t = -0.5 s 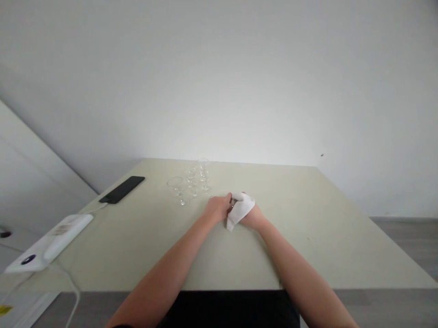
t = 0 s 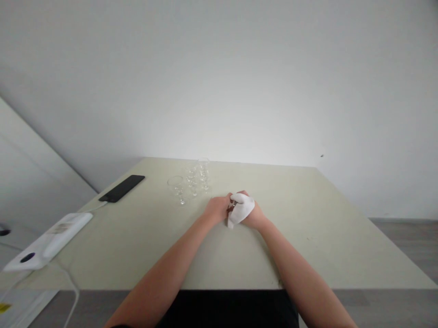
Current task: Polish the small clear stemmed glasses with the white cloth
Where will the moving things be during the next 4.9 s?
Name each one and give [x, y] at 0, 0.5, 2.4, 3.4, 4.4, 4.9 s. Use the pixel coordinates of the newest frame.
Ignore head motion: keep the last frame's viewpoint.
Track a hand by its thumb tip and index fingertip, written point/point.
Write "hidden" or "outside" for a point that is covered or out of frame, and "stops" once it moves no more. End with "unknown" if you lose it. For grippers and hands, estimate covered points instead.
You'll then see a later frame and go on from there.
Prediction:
small clear stemmed glass: [232, 206] [232, 207] [236, 211] [237, 213] [230, 195] [230, 195]
left hand: [230, 206]/[230, 200] [230, 207]/[229, 201] [226, 210]/[231, 207] [229, 215]/[232, 208] [239, 198]/[232, 190] [230, 193]/[232, 187]
right hand: [232, 215]/[231, 201] [233, 214]/[232, 202] [237, 211]/[239, 215] [237, 213]/[236, 214] [231, 203]/[228, 203] [230, 208]/[231, 212]

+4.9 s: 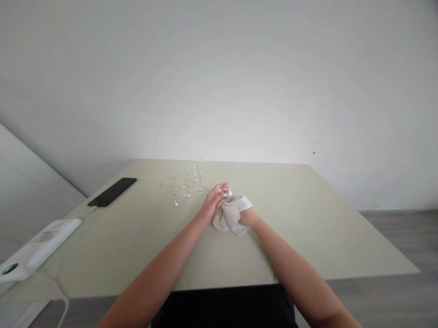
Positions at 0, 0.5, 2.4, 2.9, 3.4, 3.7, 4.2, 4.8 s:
white cloth: [231, 214] hidden hidden [243, 193] [242, 199] [241, 203] [234, 206] [234, 208]
small clear stemmed glass: [224, 194] [225, 195] [275, 176] stops
small clear stemmed glass: [170, 190] [170, 190] [170, 190] [170, 190] [168, 188] [236, 195] hidden hidden
left hand: [224, 192]/[227, 186] [230, 196]/[226, 187] [286, 178]/[274, 164] [185, 186]/[150, 175] [183, 188]/[165, 181] [226, 198]/[230, 193] [222, 201]/[222, 201] [224, 201]/[225, 196]

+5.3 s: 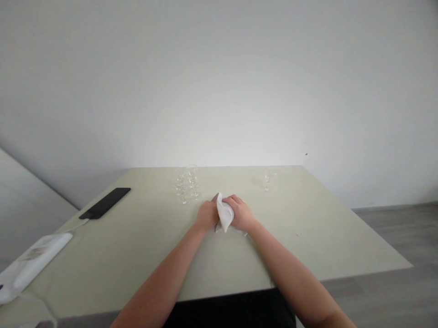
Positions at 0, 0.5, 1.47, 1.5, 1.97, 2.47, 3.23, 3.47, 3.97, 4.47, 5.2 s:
white cloth: [225, 214] [231, 219] [233, 219] [233, 218] [235, 204] [237, 214] [238, 216] [239, 215] [235, 206] [231, 222] [231, 214]
small clear stemmed glass: hidden [225, 208] [220, 205] [220, 205] [218, 204] [229, 212] [230, 217] [231, 215] [216, 196] [219, 200] [219, 199]
left hand: [219, 208]/[220, 208] [222, 209]/[222, 205] [222, 206]/[224, 204] [222, 206]/[224, 203] [217, 204]/[214, 203] [220, 211]/[224, 208] [221, 217]/[225, 211] [222, 214]/[226, 209] [223, 198]/[221, 197] [213, 195]/[218, 191] [218, 198]/[218, 191]
right hand: [224, 219]/[221, 204] [223, 220]/[223, 212] [226, 210]/[224, 208] [224, 213]/[223, 209] [235, 203]/[225, 193] [227, 215]/[228, 218] [230, 219]/[229, 218] [230, 216]/[230, 215] [228, 205]/[227, 200] [225, 211]/[222, 214] [223, 211]/[223, 210]

